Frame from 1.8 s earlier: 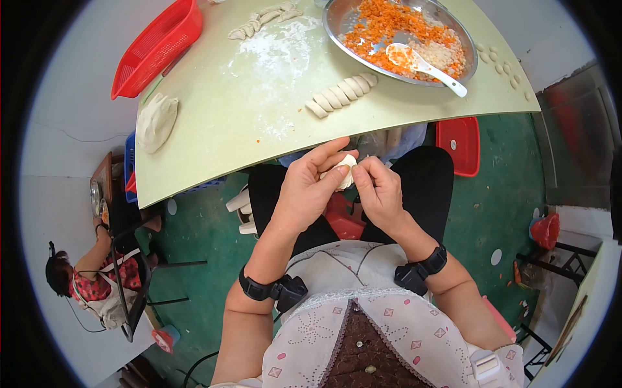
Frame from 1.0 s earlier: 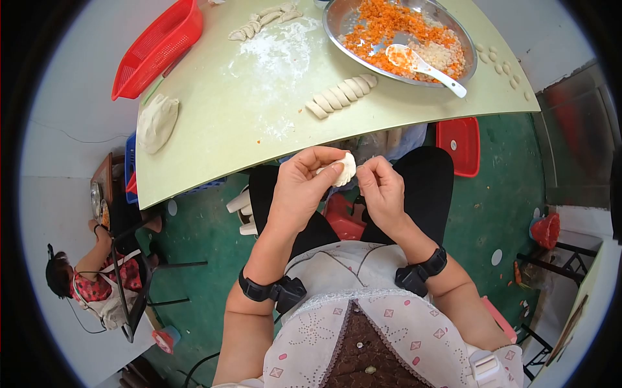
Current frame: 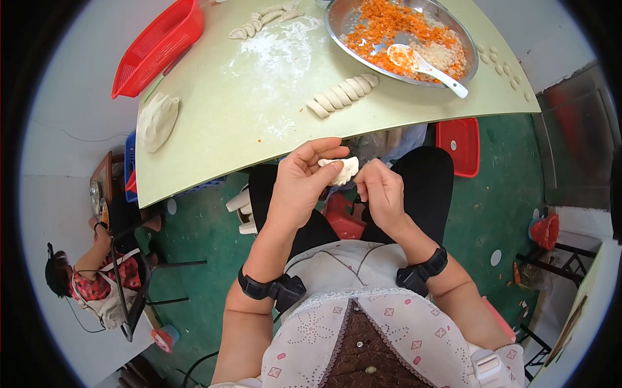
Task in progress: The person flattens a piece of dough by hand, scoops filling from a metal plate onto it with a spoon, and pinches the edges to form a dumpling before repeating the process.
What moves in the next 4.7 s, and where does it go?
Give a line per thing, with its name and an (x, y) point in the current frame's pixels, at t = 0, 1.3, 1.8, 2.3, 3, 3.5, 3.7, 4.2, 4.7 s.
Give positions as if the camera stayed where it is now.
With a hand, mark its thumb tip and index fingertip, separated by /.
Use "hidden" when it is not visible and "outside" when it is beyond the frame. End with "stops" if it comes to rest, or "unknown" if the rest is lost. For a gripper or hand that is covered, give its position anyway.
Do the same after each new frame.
pleated dumpling: (343, 170) (344, 170) (345, 175) (343, 172) (338, 157) (327, 148) (247, 89) (222, 42) (223, 41)
left hand: (339, 165)/(339, 141) (339, 163)/(337, 140) (346, 168)/(346, 146) (332, 156)/(338, 144) (328, 156)/(334, 146) (312, 146)/(315, 130) (240, 89)/(246, 82) (210, 36)/(215, 38) (243, 50)/(241, 46)
right hand: (360, 170)/(362, 183) (362, 170)/(362, 187) (359, 173)/(362, 184) (357, 176)/(359, 183) (341, 169)/(343, 147) (342, 156)/(354, 123) (355, 138)/(365, 114) (362, 114)/(364, 108) (365, 117)/(366, 110)

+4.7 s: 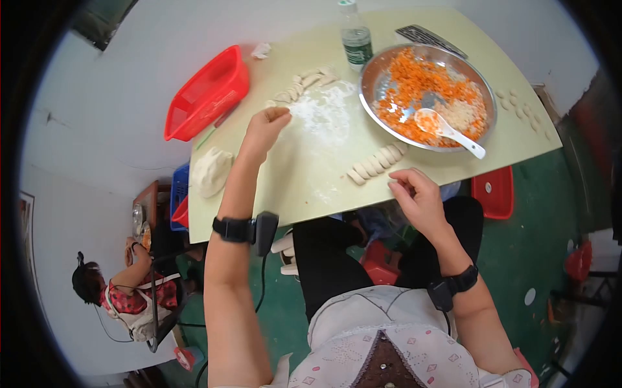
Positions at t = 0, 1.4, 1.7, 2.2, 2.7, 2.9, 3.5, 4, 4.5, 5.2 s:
small piece of dough: (356, 177) (352, 176) (354, 180) (355, 178) (340, 177) (311, 138) (324, 150) stops
left hand: (289, 119)/(287, 113) (358, 182)/(349, 158) (359, 182)/(355, 161) (358, 181)/(357, 160) (344, 180)/(346, 154) (323, 139)/(319, 125) (326, 158)/(315, 130) (328, 148)/(319, 146) (319, 142)/(318, 139) (326, 160)/(330, 140)

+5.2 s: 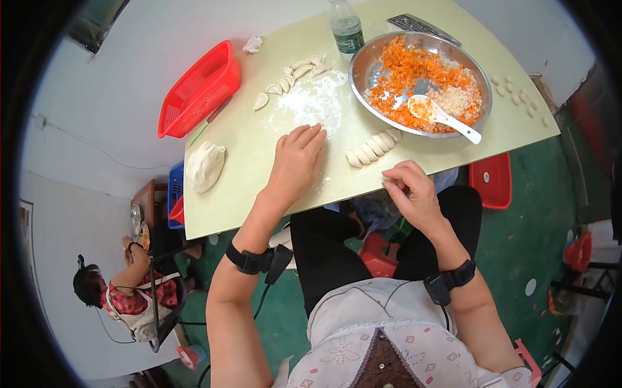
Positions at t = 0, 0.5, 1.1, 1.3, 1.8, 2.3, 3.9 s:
left hand: (318, 149)/(321, 129) (308, 139)/(308, 112) (313, 148)/(315, 128) (314, 149)/(311, 127) (316, 149)/(309, 127) (321, 143)/(322, 133) (306, 148)/(305, 140)

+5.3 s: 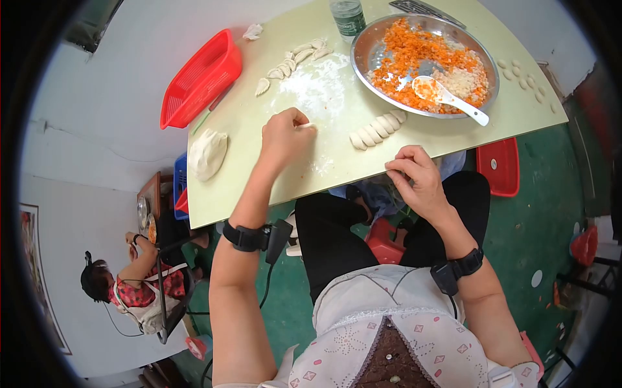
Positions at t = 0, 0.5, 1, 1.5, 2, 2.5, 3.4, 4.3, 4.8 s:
small piece of dough: (307, 127) (311, 103) (302, 112) (332, 110) (330, 121) hidden hidden (309, 116) (311, 115)
left hand: (310, 129)/(305, 124) (312, 108)/(306, 99) (303, 112)/(300, 109) (326, 112)/(325, 108) (328, 138)/(326, 123) (341, 143)/(342, 112) (348, 151)/(336, 113) (311, 129)/(306, 110) (309, 113)/(304, 97)

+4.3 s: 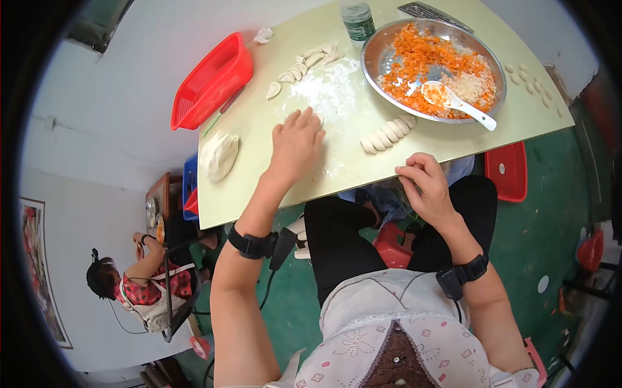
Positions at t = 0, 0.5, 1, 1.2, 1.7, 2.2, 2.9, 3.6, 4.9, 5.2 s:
small piece of dough: (320, 120) (322, 119) (320, 119) (322, 118) (316, 117) (317, 119) (309, 123) hidden (308, 121) (313, 109)
left hand: (322, 133)/(317, 114) (320, 117)/(315, 101) (317, 117)/(297, 98) (336, 144)/(315, 113) (326, 143)/(306, 117) (317, 149)/(305, 116) (299, 150)/(283, 121) (272, 159)/(258, 147) unknown
right hand: (404, 178)/(403, 170) (406, 181)/(404, 171) (406, 181)/(404, 173) (404, 181)/(402, 172) (404, 181)/(402, 172) (402, 180)/(402, 171) (394, 168)/(393, 160) (296, 156)/(306, 115) (306, 118)/(313, 112) (317, 101)/(319, 93)

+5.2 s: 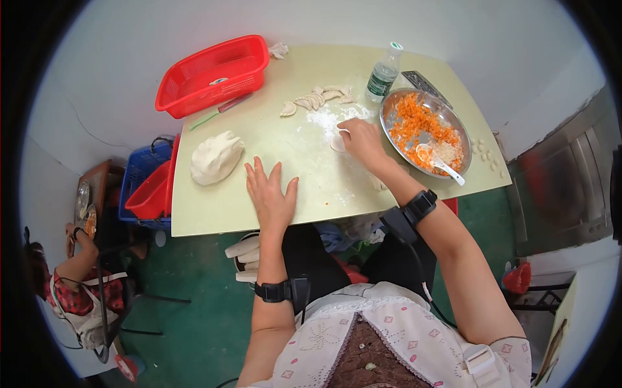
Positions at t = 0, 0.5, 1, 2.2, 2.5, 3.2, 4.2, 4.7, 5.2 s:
small piece of dough: (338, 142) hidden hidden (336, 158) (336, 158) (338, 155) (340, 155) (338, 156) hidden
right hand: (340, 136)/(341, 128) (330, 181)/(335, 152) (321, 185)/(334, 150) (322, 183)/(340, 151) (321, 177)/(343, 145) (321, 184)/(340, 152) (329, 190)/(342, 158) (328, 188)/(340, 159) (333, 156)/(335, 139)

